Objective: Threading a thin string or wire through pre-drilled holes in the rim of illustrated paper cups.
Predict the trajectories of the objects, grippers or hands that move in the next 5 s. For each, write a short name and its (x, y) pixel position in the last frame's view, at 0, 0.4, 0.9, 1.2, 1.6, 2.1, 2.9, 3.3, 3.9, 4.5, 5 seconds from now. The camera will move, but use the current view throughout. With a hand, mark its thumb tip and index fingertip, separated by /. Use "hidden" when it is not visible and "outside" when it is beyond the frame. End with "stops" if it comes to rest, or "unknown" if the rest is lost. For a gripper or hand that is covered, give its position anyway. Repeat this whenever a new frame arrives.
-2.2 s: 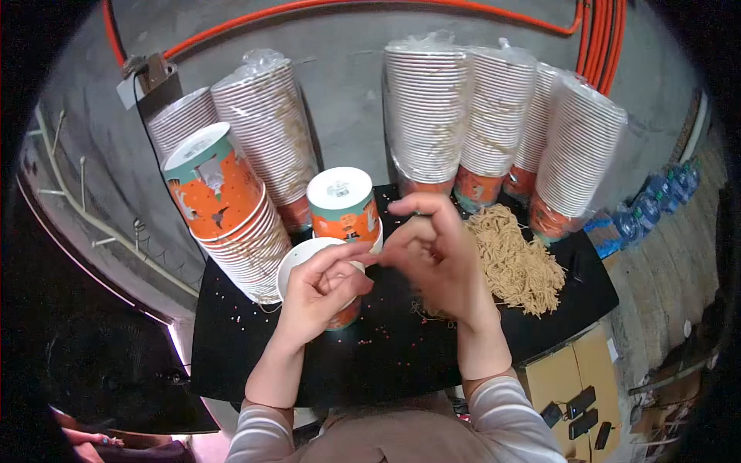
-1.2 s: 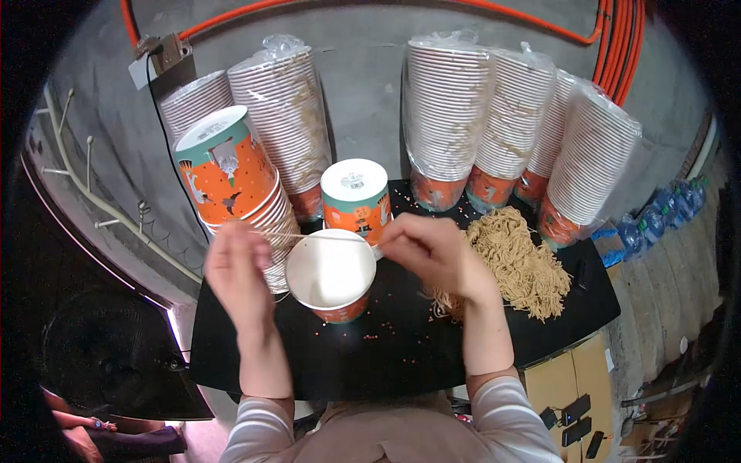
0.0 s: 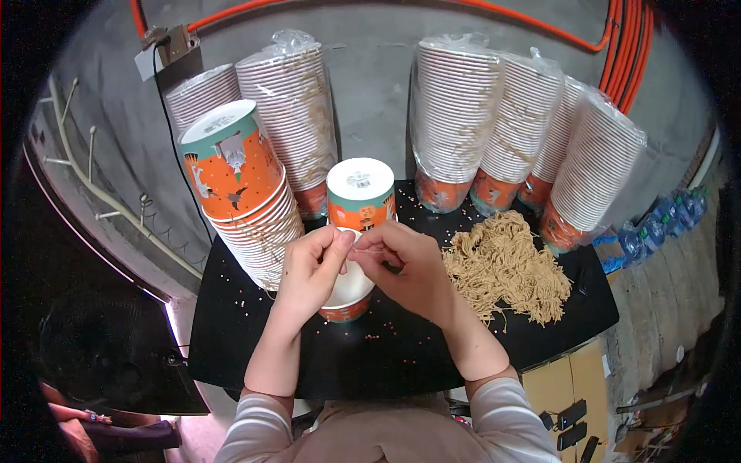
orange illustrated paper cup: (343, 282) (343, 282) (350, 285) (353, 251) (350, 248) (357, 256) (357, 267) (367, 269) (361, 316) (359, 319) (362, 335)
thin tan string: (353, 247) (375, 250) (388, 248) (377, 246) (373, 239) (379, 237) (373, 243) (363, 236) (371, 253) (380, 270) (384, 270)
left hand: (348, 234)/(350, 253) (370, 273)/(363, 268) (353, 285)/(357, 265) (365, 263)/(363, 241) (372, 261)/(366, 235) (367, 255)/(370, 236) (363, 249)/(366, 243) (353, 236)/(354, 231) (369, 283)/(373, 251) (373, 279)/(374, 270) (376, 278)/(388, 267)
right hand: (358, 259)/(365, 244) (375, 251)/(379, 239) (395, 252)/(396, 242) (389, 255)/(392, 247) (386, 251)/(389, 241) (391, 248)/(392, 238) (382, 246)/(380, 231) (369, 250)/(366, 232) (376, 272)/(368, 263) (383, 264)/(383, 253) (386, 253)/(384, 247)

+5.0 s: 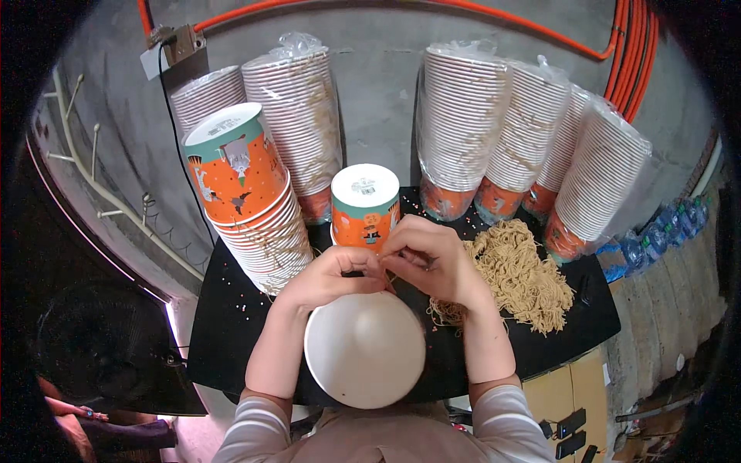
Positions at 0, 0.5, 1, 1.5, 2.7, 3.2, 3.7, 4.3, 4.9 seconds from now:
orange illustrated paper cup: (365, 345) (358, 324) (368, 318) (387, 318) (384, 288) (384, 293) (387, 293) (374, 284) (377, 286)
thin tan string: (388, 279) (383, 271) hidden hidden (377, 249) (380, 251) (392, 260) (363, 245) (361, 241)
left hand: (379, 287)/(391, 276) (366, 285)/(372, 276) (369, 284)/(372, 274) (376, 279)/(375, 273) (373, 251)/(372, 250) (373, 260)/(379, 254) (373, 262)/(378, 256) (353, 245)/(353, 242) (357, 241)/(355, 242)
right hand: (389, 262)/(388, 256) (394, 267)/(394, 256) (390, 274)/(386, 261) (390, 258)/(388, 248) (380, 243)/(380, 237) (374, 246)/(375, 246) (377, 243)/(378, 248) (377, 252)/(376, 245) (365, 244)/(358, 233)

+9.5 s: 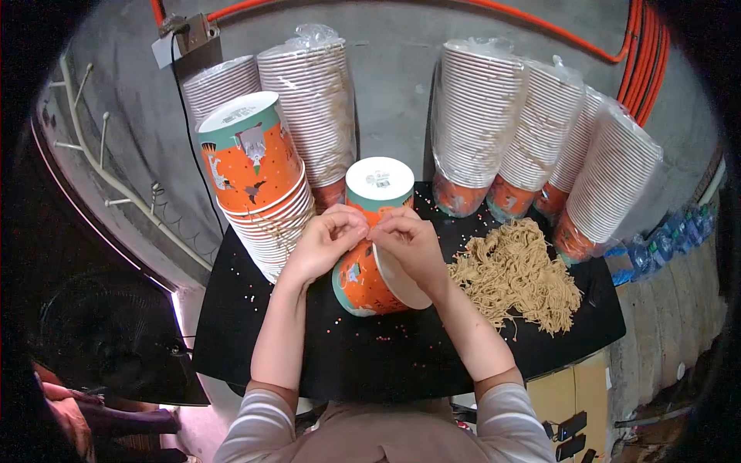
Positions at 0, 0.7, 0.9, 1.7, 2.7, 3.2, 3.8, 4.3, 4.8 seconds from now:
right hand: (371, 238)/(372, 235) (369, 244)/(365, 239) (368, 245)/(365, 240) (360, 250)/(365, 241) (376, 236)/(378, 231) (381, 231)/(378, 227) (381, 220)/(377, 219) (378, 225)/(377, 220) (369, 232)/(376, 216)

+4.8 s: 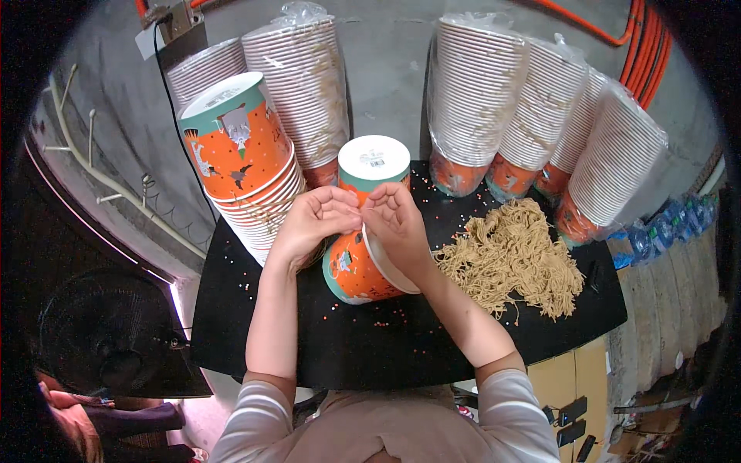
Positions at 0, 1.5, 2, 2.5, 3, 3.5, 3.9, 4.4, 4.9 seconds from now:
left hand: (355, 213)/(355, 204) (361, 214)/(359, 211) (358, 216)/(356, 213) (355, 215)/(356, 207) (358, 216)/(357, 211) (357, 219)/(357, 213) (356, 217)/(355, 211) (343, 217)/(337, 201) (343, 221)/(340, 209)
right hand: (364, 213)/(371, 197) (372, 205)/(368, 219) (370, 208)/(363, 220) (368, 206)/(364, 216) (367, 205)/(368, 212) (372, 208)/(373, 215) (371, 208)/(367, 208) (355, 224)/(352, 211) (363, 222)/(365, 218)

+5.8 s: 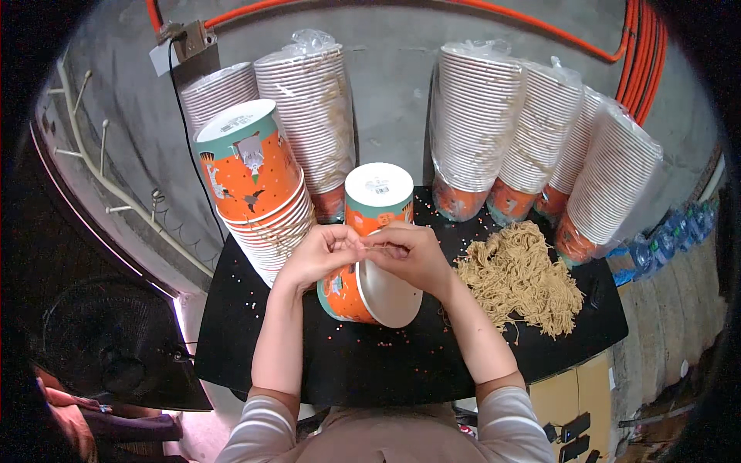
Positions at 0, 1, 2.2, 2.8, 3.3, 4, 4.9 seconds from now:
orange illustrated paper cup: (370, 288) (370, 288) (370, 285) (364, 283) (366, 284) (372, 284) (382, 323)
thin tan string: (370, 249) (373, 255) (370, 252) (355, 250) (371, 246) (394, 246) (423, 246)
left hand: (367, 252)/(363, 252) (367, 260)/(364, 257) (359, 263)/(356, 258) (347, 265)/(349, 250) (370, 254)/(367, 251) (374, 264)/(371, 261) (373, 276)/(371, 276)
right hand: (370, 255)/(370, 242) (374, 260)/(379, 253) (384, 246)/(387, 239) (375, 246)/(378, 240) (375, 244)/(378, 230) (412, 227)/(428, 222) (452, 225)/(481, 233)

